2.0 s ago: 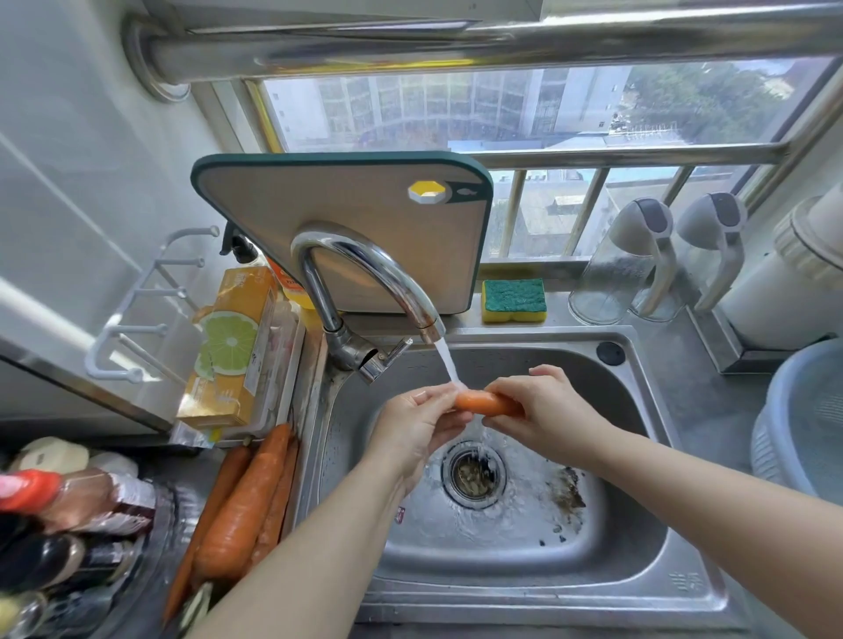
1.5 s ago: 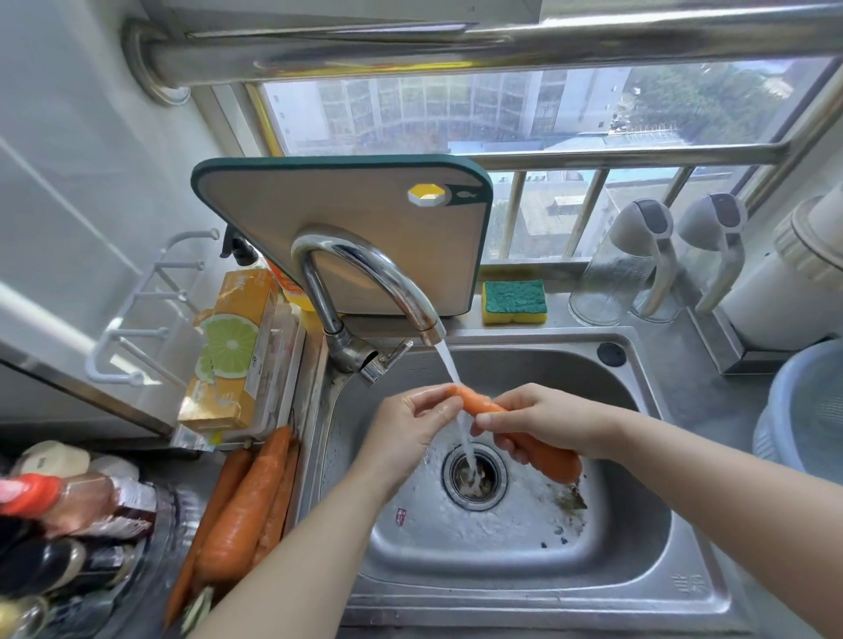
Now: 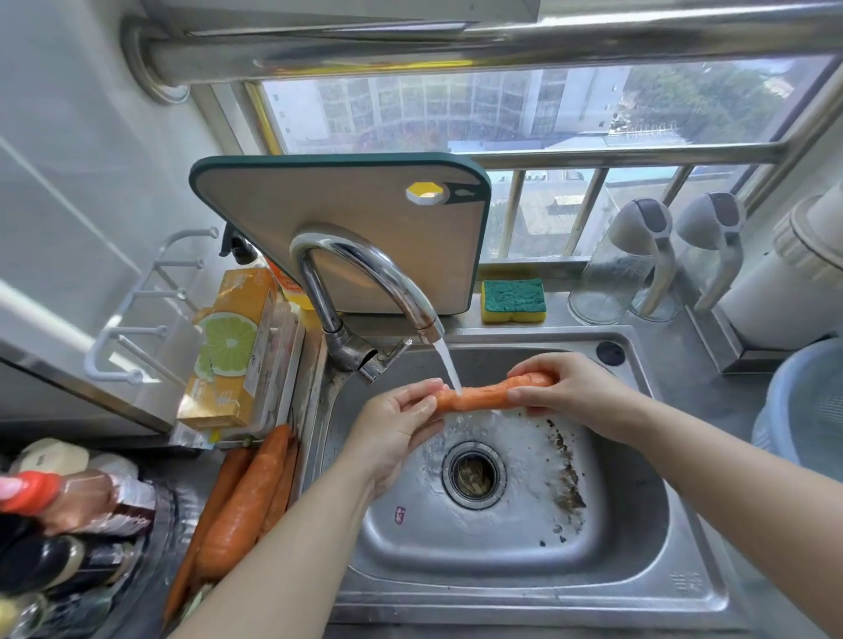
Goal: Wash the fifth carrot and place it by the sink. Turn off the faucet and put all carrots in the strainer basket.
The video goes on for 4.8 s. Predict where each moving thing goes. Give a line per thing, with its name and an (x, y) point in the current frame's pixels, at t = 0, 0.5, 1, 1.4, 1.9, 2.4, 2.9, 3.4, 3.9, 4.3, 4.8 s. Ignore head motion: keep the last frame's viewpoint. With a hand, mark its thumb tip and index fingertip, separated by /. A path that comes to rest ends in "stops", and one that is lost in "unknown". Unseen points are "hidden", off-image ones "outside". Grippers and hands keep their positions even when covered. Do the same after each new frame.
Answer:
single orange carrot: (490, 395) (456, 412) (448, 420) (441, 411) (452, 391) (447, 392) (423, 432) (227, 487) (233, 495) (212, 516) (212, 516)
left hand: (437, 401)/(447, 382) (443, 415)/(459, 454) (442, 444)/(443, 443) (440, 427)/(434, 406) (429, 385)/(447, 393) (432, 369)/(456, 385) (418, 439)/(419, 407) (212, 493)/(197, 472) (221, 484)/(206, 462) (414, 400)/(421, 432) (420, 350)/(425, 340)
right hand: (503, 398)/(505, 381) (456, 422)/(448, 367) (468, 359)/(445, 378) (457, 366)/(444, 397) (479, 372)/(471, 352) (445, 394)/(429, 364) (445, 414)/(434, 432) (350, 463)/(350, 463) (349, 458)/(345, 460) (443, 378)/(437, 405) (511, 359)/(496, 388)

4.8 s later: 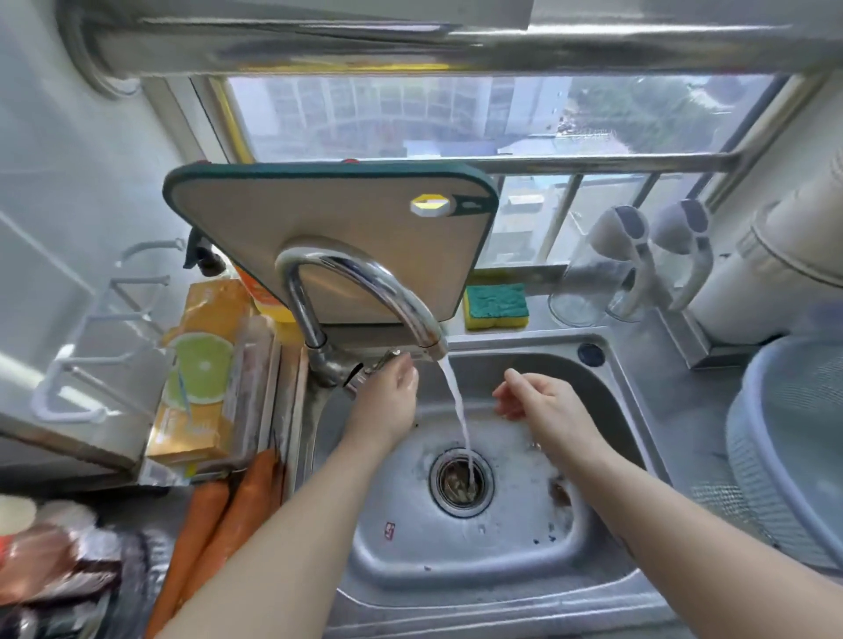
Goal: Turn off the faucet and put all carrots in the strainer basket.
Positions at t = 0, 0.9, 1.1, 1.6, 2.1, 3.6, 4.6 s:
single orange carrot: (188, 549) (188, 549) (188, 549) (188, 549) (208, 539) (236, 538) outside
bunch of orange carrots: (238, 523) (238, 523) (238, 523) (238, 523) (237, 567) (274, 565) outside
left hand: (413, 363)/(415, 351) (397, 511)/(402, 511) (402, 581)/(425, 520) (335, 503)/(350, 443) (242, 535)/(182, 501) (268, 569)/(262, 525) outside
right hand: (507, 369)/(494, 399) (504, 484)/(507, 485) (492, 525)/(467, 510) (403, 533)/(395, 482) (239, 556)/(252, 559) (251, 556)/(272, 556) outside

